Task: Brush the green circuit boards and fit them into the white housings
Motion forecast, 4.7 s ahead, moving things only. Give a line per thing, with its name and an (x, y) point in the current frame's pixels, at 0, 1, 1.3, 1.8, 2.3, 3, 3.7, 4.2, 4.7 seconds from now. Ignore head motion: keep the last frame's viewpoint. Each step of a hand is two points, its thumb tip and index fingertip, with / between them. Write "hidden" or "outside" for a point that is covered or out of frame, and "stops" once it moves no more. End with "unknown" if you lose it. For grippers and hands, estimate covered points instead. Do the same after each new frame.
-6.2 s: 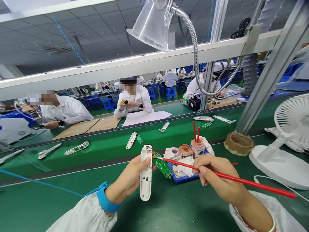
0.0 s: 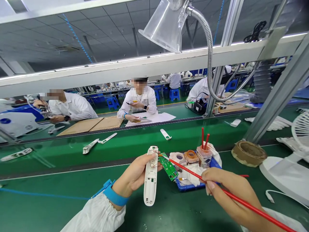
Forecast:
red-handled brush: (225, 191) (204, 170) (195, 168) stops
white plastic housing: (151, 176) (146, 190) (150, 193) (156, 190) (165, 173) (165, 171) (159, 163) (156, 160) (158, 160)
green circuit board: (168, 167) (167, 177) (172, 186) (178, 190) (187, 183) (182, 175) (178, 182) (170, 178) (170, 173)
left hand: (157, 154)/(159, 154) (154, 172)/(154, 161) (157, 174)/(154, 154) (163, 174)/(157, 152) (166, 169)/(160, 150) (164, 171)/(172, 161) (156, 172)/(169, 158) (152, 168)/(163, 159) (155, 168)/(165, 158)
right hand: (212, 182)/(206, 187) (201, 163)/(205, 169) (205, 167)/(204, 169) (209, 169)/(206, 169) (192, 177)/(184, 188) (188, 179)/(179, 177) (180, 184)/(171, 177) (166, 183)/(162, 166) (164, 172)/(163, 164)

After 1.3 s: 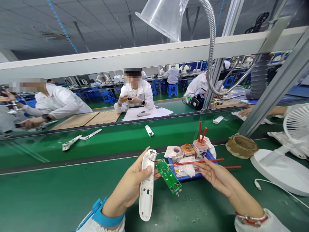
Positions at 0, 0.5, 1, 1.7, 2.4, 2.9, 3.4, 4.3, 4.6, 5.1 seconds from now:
white plastic housing: (147, 184) (153, 182) (162, 166) (162, 163) (156, 156) (153, 153) (156, 153) (159, 156) (158, 156) (161, 175)
green circuit board: (169, 177) (175, 181) (184, 174) (179, 167) (175, 173) (167, 170) (167, 165) (168, 166) (164, 168) (171, 165)
left hand: (155, 166)/(152, 148) (160, 166)/(155, 145) (163, 162)/(158, 143) (161, 164)/(169, 153) (153, 164)/(166, 151) (149, 161)/(161, 152) (152, 161)/(162, 151) (160, 161)/(165, 152) (159, 161)/(166, 163) (165, 167)/(166, 149)
right hand: (200, 160)/(199, 161) (205, 161)/(201, 162) (189, 168)/(181, 178) (184, 170)/(176, 169) (177, 175)/(168, 169) (163, 175)/(159, 159) (161, 164)/(160, 157) (162, 161)/(163, 161) (157, 170)/(162, 162) (165, 164)/(168, 158)

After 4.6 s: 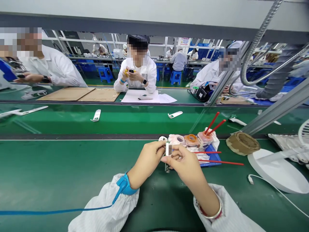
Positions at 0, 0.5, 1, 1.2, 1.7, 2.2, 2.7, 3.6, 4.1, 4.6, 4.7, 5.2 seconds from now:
white plastic housing: (163, 143) (165, 162) (163, 160) (162, 161) (158, 157) (156, 164) (159, 173) (162, 163) (163, 161) (161, 159) (160, 160) (162, 163)
green circuit board: (168, 156) (176, 154) (173, 155) (169, 156) (171, 157) (171, 156) (171, 156) (174, 151) (171, 153) (171, 156) (171, 156) (172, 154)
left hand: (163, 148)/(170, 151) (170, 155)/(172, 137) (164, 149)/(172, 139) (164, 148)/(175, 141) (159, 148)/(170, 144) (162, 152)/(173, 148) (171, 157)/(168, 151) (165, 150)/(169, 145) (163, 149)/(175, 148) (161, 148)/(171, 149) (161, 148)/(173, 147) (167, 150)/(176, 147)
right hand: (162, 157)/(166, 149) (171, 152)/(173, 146) (166, 156)/(170, 149) (165, 157)/(169, 150) (167, 160)/(167, 149) (170, 162)/(166, 150) (170, 161)/(167, 152) (173, 155)/(172, 147) (169, 154)/(170, 146) (168, 155)/(175, 141) (169, 153)/(174, 141) (171, 150)/(172, 140)

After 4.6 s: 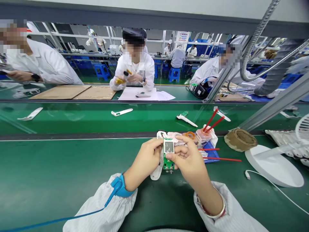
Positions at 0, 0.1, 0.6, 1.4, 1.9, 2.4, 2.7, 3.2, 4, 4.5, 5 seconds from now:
white plastic housing: (158, 158) (158, 158) (160, 162) (168, 159) (166, 158) (167, 159) (166, 158) (165, 154) (163, 157) (148, 123) (144, 113)
green circuit board: (168, 155) (169, 155) (170, 153) (170, 149) (167, 150) (167, 150) (166, 149) (165, 146) (164, 150) (148, 119) (145, 111)
white plastic housing: (187, 121) (187, 121) (187, 121) (187, 121) (187, 121) (187, 121) (187, 121) (187, 121) (187, 121) (187, 121) (131, 117)
left hand: (159, 146)/(169, 147) (159, 147)/(171, 146) (165, 148)/(174, 145) (164, 142)/(163, 130) (169, 145)/(166, 132) (168, 143)/(167, 132) (167, 143)/(166, 131) (166, 142)/(159, 128) (168, 146)/(157, 131) (151, 114)/(151, 113) (129, 112)/(125, 110)
right hand: (165, 153)/(173, 139) (166, 152)/(172, 139) (169, 148)/(170, 138) (168, 150)/(170, 137) (169, 150)/(168, 137) (168, 149)/(169, 138) (167, 149)/(169, 136) (162, 148)/(159, 144) (159, 153)/(159, 150) (166, 170)/(164, 154) (205, 155)/(199, 153)

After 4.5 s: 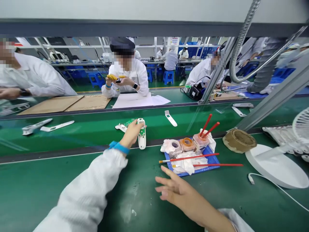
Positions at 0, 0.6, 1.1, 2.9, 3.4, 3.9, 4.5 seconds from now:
red-handled brush: (189, 158) (189, 158) (196, 158) hidden hidden (239, 153) (200, 167)
white plastic housing: (141, 133) (137, 123) stops
green circuit board: (141, 130) (138, 121) stops
white plastic housing: (122, 128) (120, 131) (106, 133) (141, 176) (141, 175) (138, 170) (133, 147)
green circuit board: (129, 122) (129, 122) (109, 126) (166, 164) (166, 162) (160, 157) (147, 138)
left hand: (145, 122)/(146, 121) (123, 121)/(119, 120) (107, 125)/(108, 124) (151, 159)/(152, 156) (151, 159)/(153, 156) (148, 155)/(150, 148) (140, 133)/(142, 132)
right hand: (162, 188)/(161, 166) (204, 164)/(198, 161) (200, 151)/(199, 155) unknown

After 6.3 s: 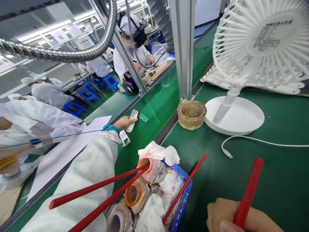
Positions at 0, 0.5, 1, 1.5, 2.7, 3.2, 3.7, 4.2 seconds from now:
white plastic housing: (132, 121) (46, 163) hidden hidden hidden hidden hidden hidden
green circuit board: (143, 118) (87, 135) hidden hidden hidden hidden hidden hidden
left hand: (138, 119)/(134, 121) (95, 140)/(95, 137) unknown

